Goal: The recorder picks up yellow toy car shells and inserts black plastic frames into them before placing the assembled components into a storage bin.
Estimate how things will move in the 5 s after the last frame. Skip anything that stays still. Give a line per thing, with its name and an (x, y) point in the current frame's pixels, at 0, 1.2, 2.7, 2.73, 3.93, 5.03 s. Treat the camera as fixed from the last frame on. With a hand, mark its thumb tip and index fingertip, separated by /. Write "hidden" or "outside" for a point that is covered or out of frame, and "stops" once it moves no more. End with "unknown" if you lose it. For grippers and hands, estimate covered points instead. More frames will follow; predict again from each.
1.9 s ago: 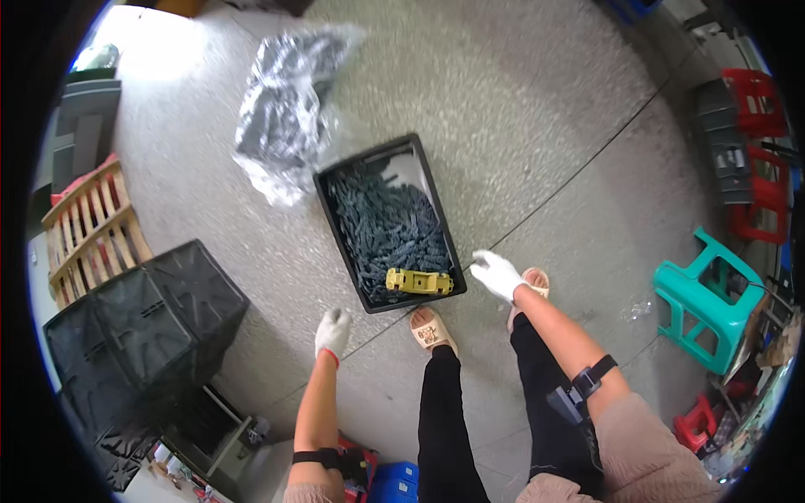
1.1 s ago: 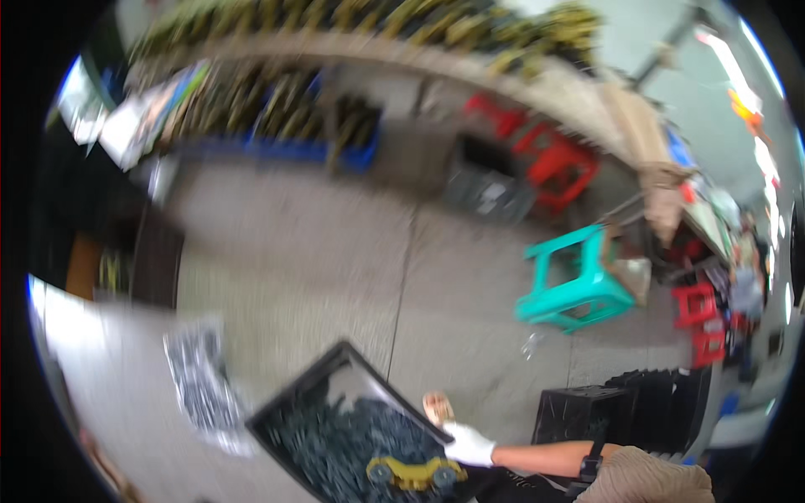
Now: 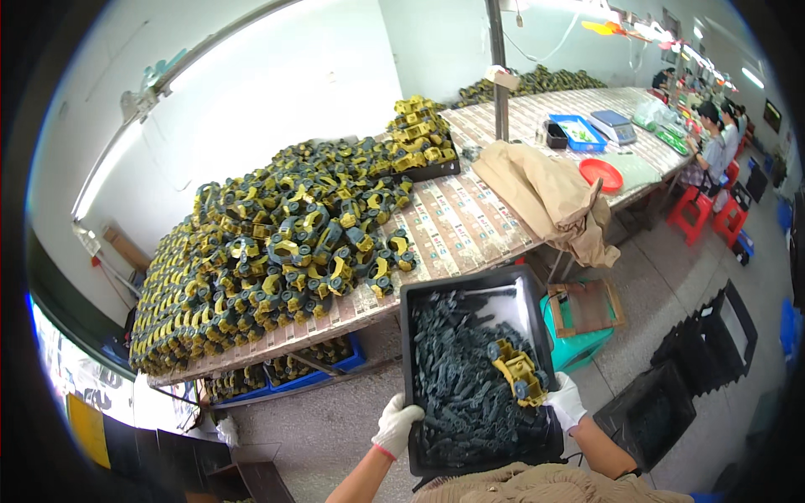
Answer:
black tray of dark plastic parts: (479, 372) (480, 233) (489, 208) (490, 209) (489, 226) (491, 222)
yellow toy car shell: (517, 372) (503, 232) (514, 203) (514, 203) (514, 203) (513, 195)
small clear bag of dark parts: (470, 152) (470, 152) (470, 152) (470, 152) (515, 132) (530, 148)
left hand: (422, 412)/(422, 400) (444, 259)/(446, 263) (464, 239)/(465, 245) (463, 241)/(465, 247) (459, 257)/(455, 267) (456, 250)/(456, 254)
right hand: (537, 397)/(540, 381) (523, 245)/(522, 239) (529, 196)/(527, 198) (522, 186)/(520, 189) (517, 131)/(518, 129) (521, 212)/(514, 204)

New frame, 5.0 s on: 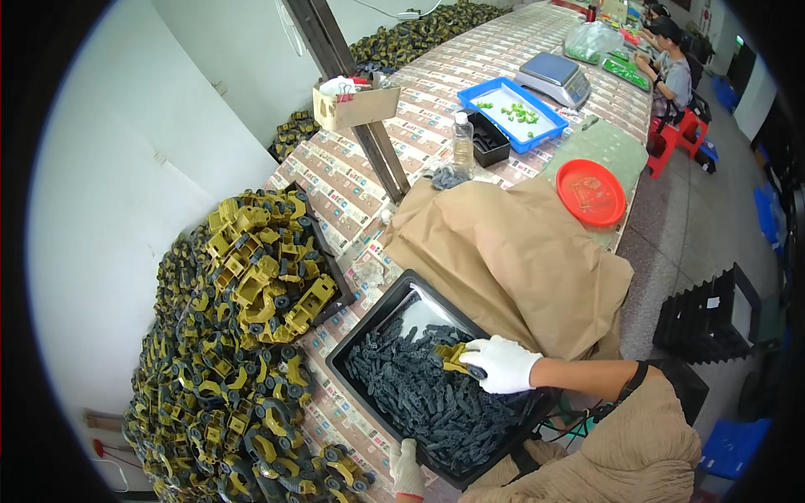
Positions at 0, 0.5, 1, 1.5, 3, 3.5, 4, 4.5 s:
yellow toy car shell: (463, 360) (453, 181) (451, 170) (513, 182) stops
yellow and gray toy car shell: (345, 468) (345, 468) (345, 468) (345, 468) (345, 468) (345, 468) (345, 468) (355, 452)
left hand: (409, 440)/(412, 443) (407, 439)/(411, 438) (413, 442)/(414, 444) (410, 445)/(409, 442) (419, 443)/(422, 443) (377, 502)/(372, 500) outside outside
right hand: (485, 377)/(467, 360) (462, 208)/(468, 188) (457, 190)/(458, 175) (524, 193)/(525, 181) (481, 379)/(473, 358) (436, 463)/(429, 454) (372, 480)/(354, 464) (380, 469)/(362, 457)

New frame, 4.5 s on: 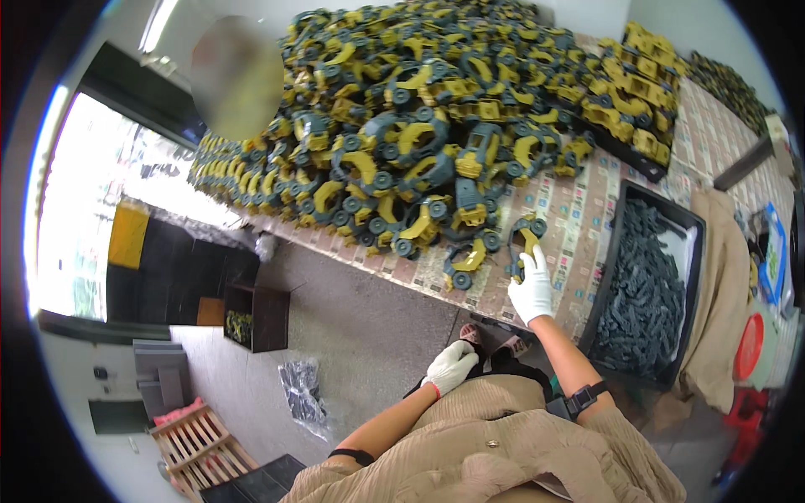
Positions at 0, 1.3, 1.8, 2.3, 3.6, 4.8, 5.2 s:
yellow and gray toy car shell: (525, 246) (540, 270) stops
left hand: (477, 357)/(473, 353) (427, 301)/(428, 299) (468, 341)/(469, 337) (517, 357)/(516, 352) (374, 460)/(380, 458) (285, 437)/(288, 438) (235, 361)/(240, 361)
right hand: (518, 280)/(525, 256) (496, 405)/(496, 401) (482, 441)/(480, 439) (449, 453)/(448, 449) (315, 366)/(319, 363) (290, 344)/(290, 342) (270, 298)/(277, 296)

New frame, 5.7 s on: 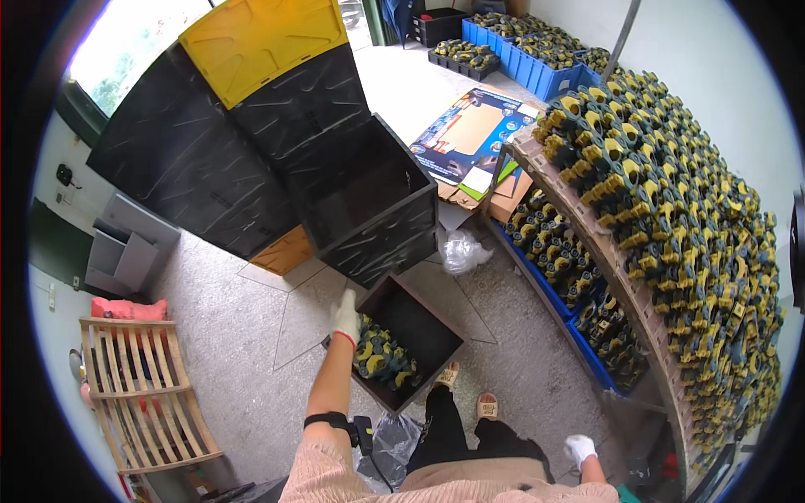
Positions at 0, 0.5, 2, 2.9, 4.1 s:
large black storage bin: (358, 191) (356, 191) outside outside outside
left hand: (352, 292)/(345, 300) (326, 262)/(323, 243) (559, 497)/(556, 492) outside/(623, 496) outside
right hand: (565, 442)/(565, 443) (531, 469)/(534, 470) outside outside outside

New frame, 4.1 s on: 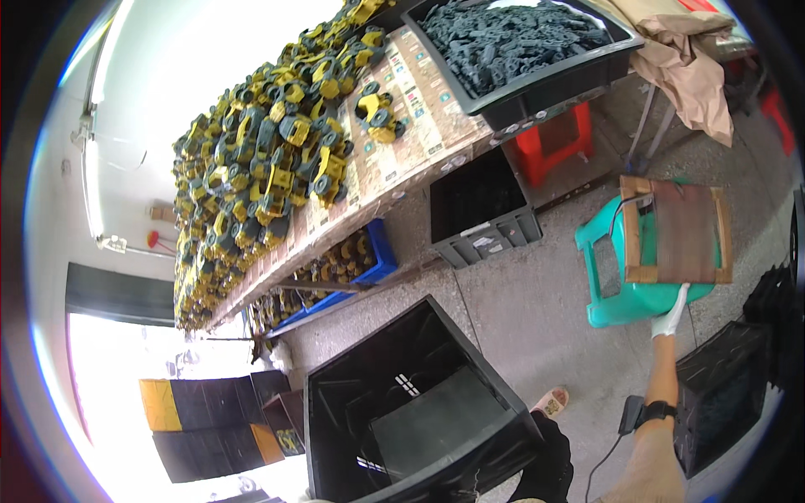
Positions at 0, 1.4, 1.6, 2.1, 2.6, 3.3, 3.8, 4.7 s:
large black storage bin: (415, 409) (331, 480) (262, 472) (161, 434) (183, 389) (196, 381) (177, 380) (186, 351)
green plastic stool: (642, 258) (427, 334) stops
wooden frame seat with woven cord: (675, 231) (341, 341) (341, 341) hidden hidden hidden hidden hidden
left hand: outside outside outside (324, 499)/(316, 491) (305, 449)/(324, 447) (313, 435)/(314, 429) (305, 465)/(300, 453) (245, 384)/(239, 379)
right hand: (690, 284)/(674, 278) (388, 402)/(402, 390) (359, 446)/(372, 436) (265, 361)/(265, 333) (309, 283)/(309, 265) (305, 256)/(313, 242) (309, 350)/(321, 328) (310, 366)/(330, 354)

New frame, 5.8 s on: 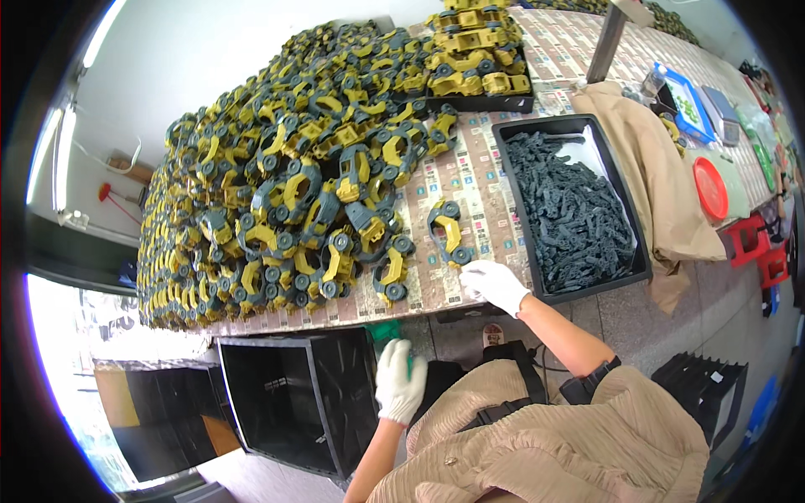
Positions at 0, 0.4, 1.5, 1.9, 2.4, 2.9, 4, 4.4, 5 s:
yellow and gray toy car shell: (448, 234) (448, 234) (447, 235) (457, 239) (438, 254) (457, 266) (459, 275) (459, 279) (452, 275)
small black plastic frame: hidden hidden (575, 228) (480, 245) (462, 258) hidden hidden hidden hidden
left hand: (416, 362)/(404, 346) (440, 261)/(435, 254) (433, 238)/(431, 224) (449, 239)/(448, 232) (444, 278)/(430, 267) (464, 290)/(446, 276) (466, 296)/(448, 286) (469, 299)/(451, 292) (459, 291)/(442, 291)
right hand: (464, 279)/(462, 277) (582, 243)/(583, 237) (560, 231)/(565, 229) (481, 245)/(477, 240) (461, 262)/(458, 261) (465, 271)/(468, 276) (464, 286)/(471, 291) (464, 290)/(475, 296) (450, 279)/(464, 285)

